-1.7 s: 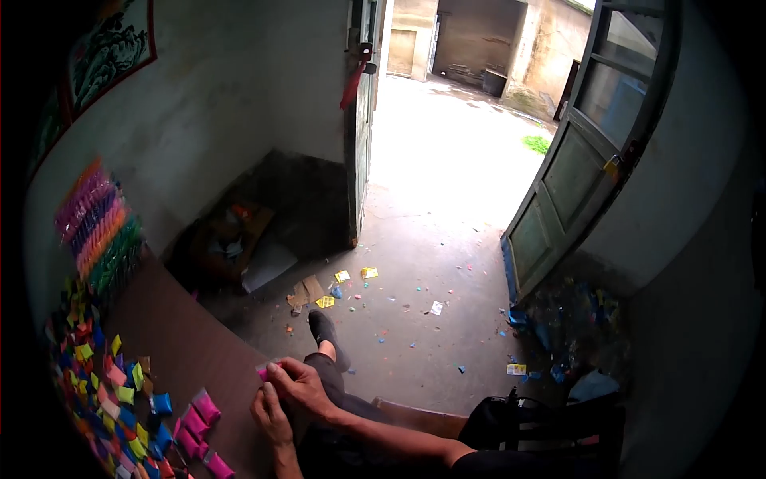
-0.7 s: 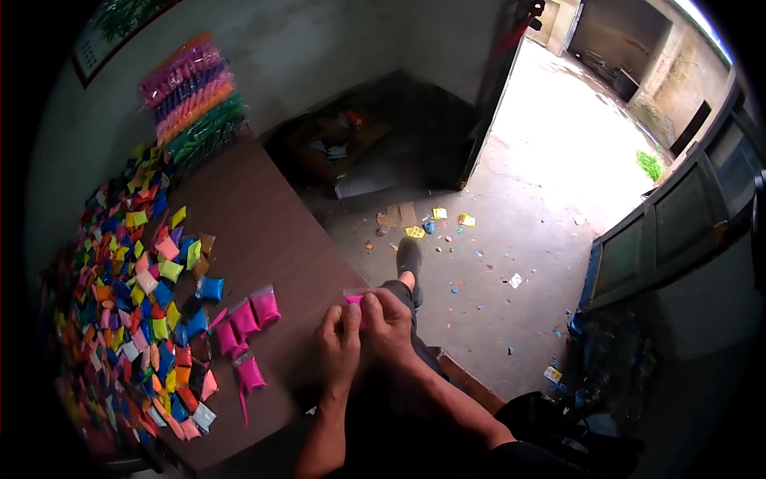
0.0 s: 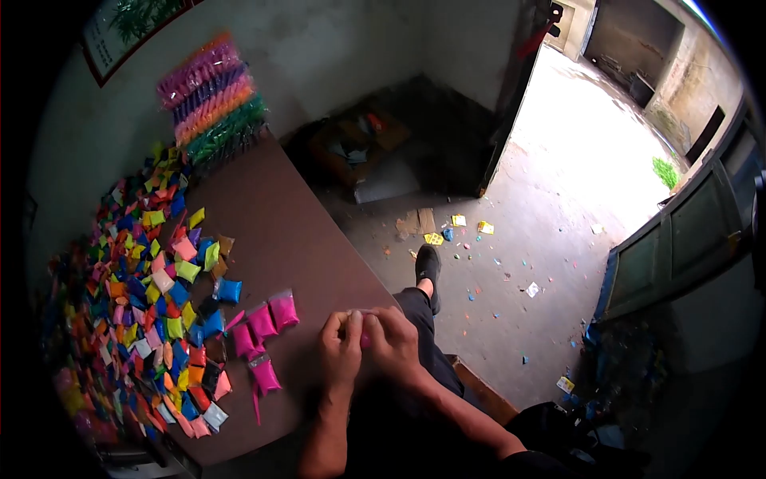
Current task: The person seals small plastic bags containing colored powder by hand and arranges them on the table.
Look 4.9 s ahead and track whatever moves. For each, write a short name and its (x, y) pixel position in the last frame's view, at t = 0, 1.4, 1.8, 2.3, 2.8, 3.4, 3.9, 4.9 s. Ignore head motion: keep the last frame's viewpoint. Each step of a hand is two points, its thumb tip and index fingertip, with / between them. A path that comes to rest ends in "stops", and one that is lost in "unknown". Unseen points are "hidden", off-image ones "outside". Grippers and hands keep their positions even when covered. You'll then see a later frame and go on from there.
small bag of pink powder: (364, 333) (360, 315) (367, 308) (372, 308) (368, 314) (362, 321) (364, 316) (366, 317)

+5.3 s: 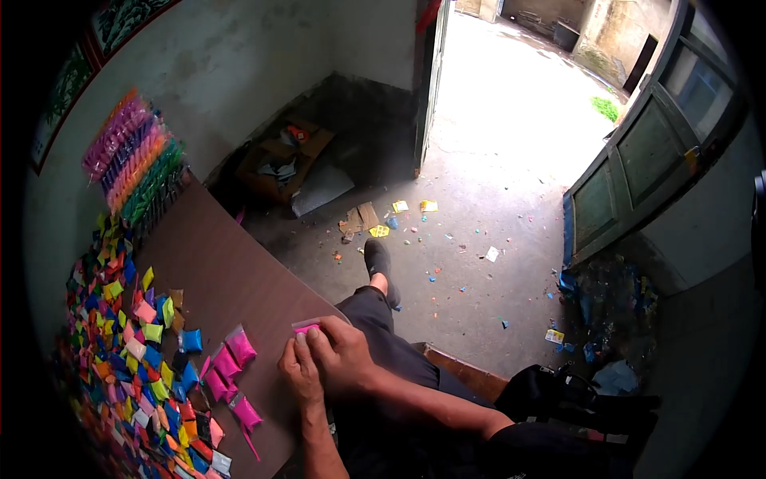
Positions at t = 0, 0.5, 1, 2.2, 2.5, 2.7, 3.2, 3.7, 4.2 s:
small bag of pink powder: (308, 331) (311, 327) (315, 323) (308, 344) (309, 345) (311, 346) (309, 348) (314, 347) (309, 344)

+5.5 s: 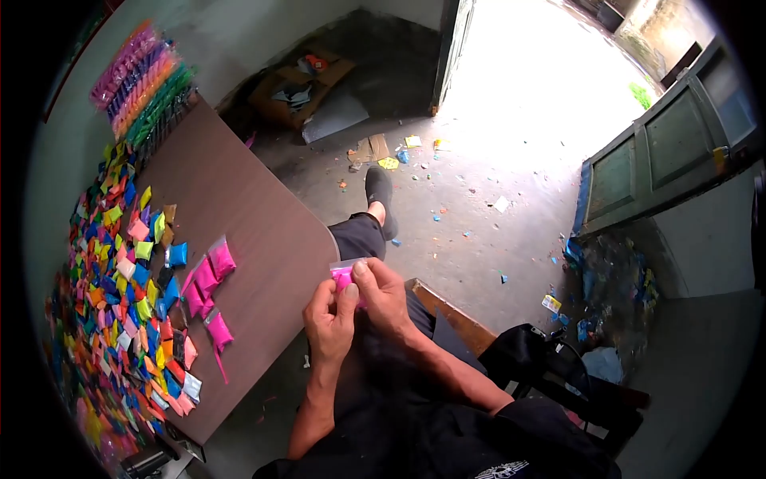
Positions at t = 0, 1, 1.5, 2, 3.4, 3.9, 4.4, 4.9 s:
small bag of pink powder: (346, 279) (357, 285) (350, 289) (342, 291) (335, 295) (360, 273) stops
left hand: (351, 285)/(349, 292) (353, 294)/(350, 305) (347, 295)/(346, 301) (339, 293)/(338, 303) (296, 293)/(304, 291) (292, 301)/(288, 284) (301, 299)/(289, 284) (296, 296)/(288, 284)
right hand: (355, 266)/(348, 273) (365, 274)/(351, 276) (357, 278)/(346, 279) (348, 280)/(342, 281) (341, 280)/(336, 280) (373, 257)/(365, 260) stops

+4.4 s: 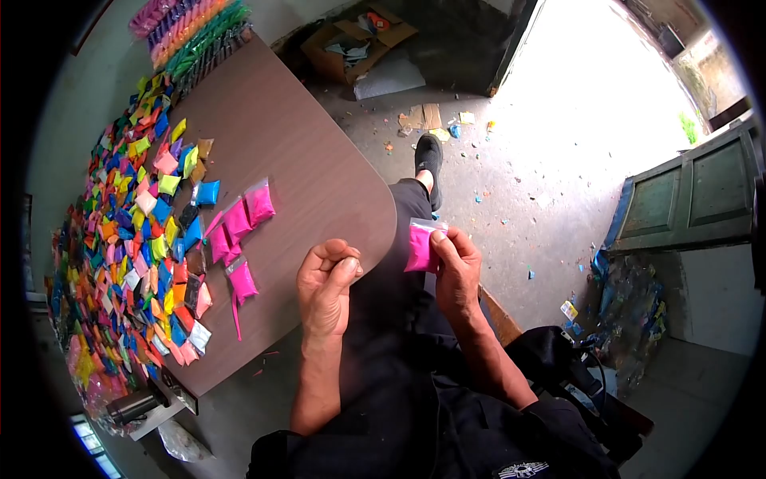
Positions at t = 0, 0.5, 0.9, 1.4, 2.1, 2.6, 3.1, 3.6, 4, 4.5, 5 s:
small bag of pink powder: (421, 247) (419, 249) (418, 248) (417, 249) (416, 248) (406, 254) (385, 275) (385, 275) (383, 272) (353, 262) (299, 244)
left hand: (352, 262)/(341, 243) (347, 258)/(339, 243) (343, 256)/(337, 241) (348, 262)/(335, 239) (348, 259)/(337, 239) (363, 263)/(354, 255) (374, 259)/(373, 262) (370, 260)/(369, 262) (373, 264)/(374, 258) (351, 262)/(355, 259) (306, 257)/(311, 250)
right hand: (437, 234)/(428, 233) (434, 235)/(425, 235) (433, 234)/(424, 236) (433, 233)/(424, 236) (432, 234)/(424, 235) (416, 242)/(408, 239) (388, 263)/(389, 257) (388, 260)/(390, 257) (386, 265)/(386, 256) (362, 259)/(358, 246) (304, 239)/(308, 239)

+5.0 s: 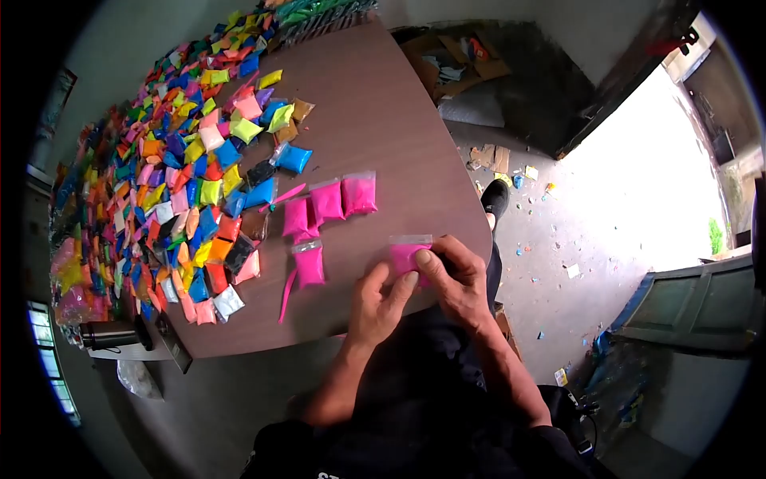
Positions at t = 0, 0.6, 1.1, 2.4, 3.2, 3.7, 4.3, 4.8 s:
small bag of pink powder: (408, 256) (410, 251) (406, 261) (409, 263) (408, 268) (410, 273) (412, 263) (408, 254)
left hand: (414, 272)/(415, 265) (412, 263)/(406, 267) (401, 263)/(404, 265) (407, 262)/(403, 271) (401, 259)/(403, 268) (393, 251)/(394, 267) (401, 257)/(397, 275) (416, 268)/(406, 271)

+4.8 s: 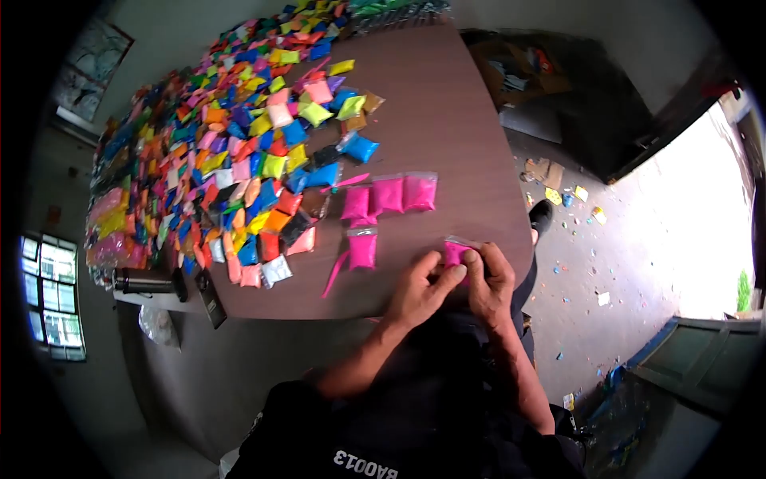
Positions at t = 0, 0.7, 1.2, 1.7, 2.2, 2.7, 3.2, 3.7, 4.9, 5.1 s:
small bag of pink powder: (456, 255) (458, 263) (464, 260) (470, 275) (475, 277) (477, 276) (472, 276) (471, 276) (496, 286) (494, 286)
pink plastic stick tool: (335, 274) (334, 263) (408, 268) (457, 264) (469, 273) (476, 272) (463, 278) (460, 278) (485, 278) (486, 274)
left hand: (461, 269)/(451, 270) (328, 275)/(320, 270) (393, 280)/(395, 271) (454, 266)/(451, 266) (468, 268)/(464, 267) (472, 269)/(466, 269) (456, 277)/(449, 278) (451, 281)/(444, 282) (479, 283)/(472, 286) (477, 278)/(470, 282)
right hand: (467, 254)/(464, 250) (463, 262)/(474, 243) (466, 286)/(462, 273) (474, 299)/(470, 289) (473, 300)/(470, 291) (473, 300)/(470, 291) (472, 301)/(471, 292) (473, 300)/(471, 291) (503, 295)/(512, 291) (508, 296)/(511, 292)

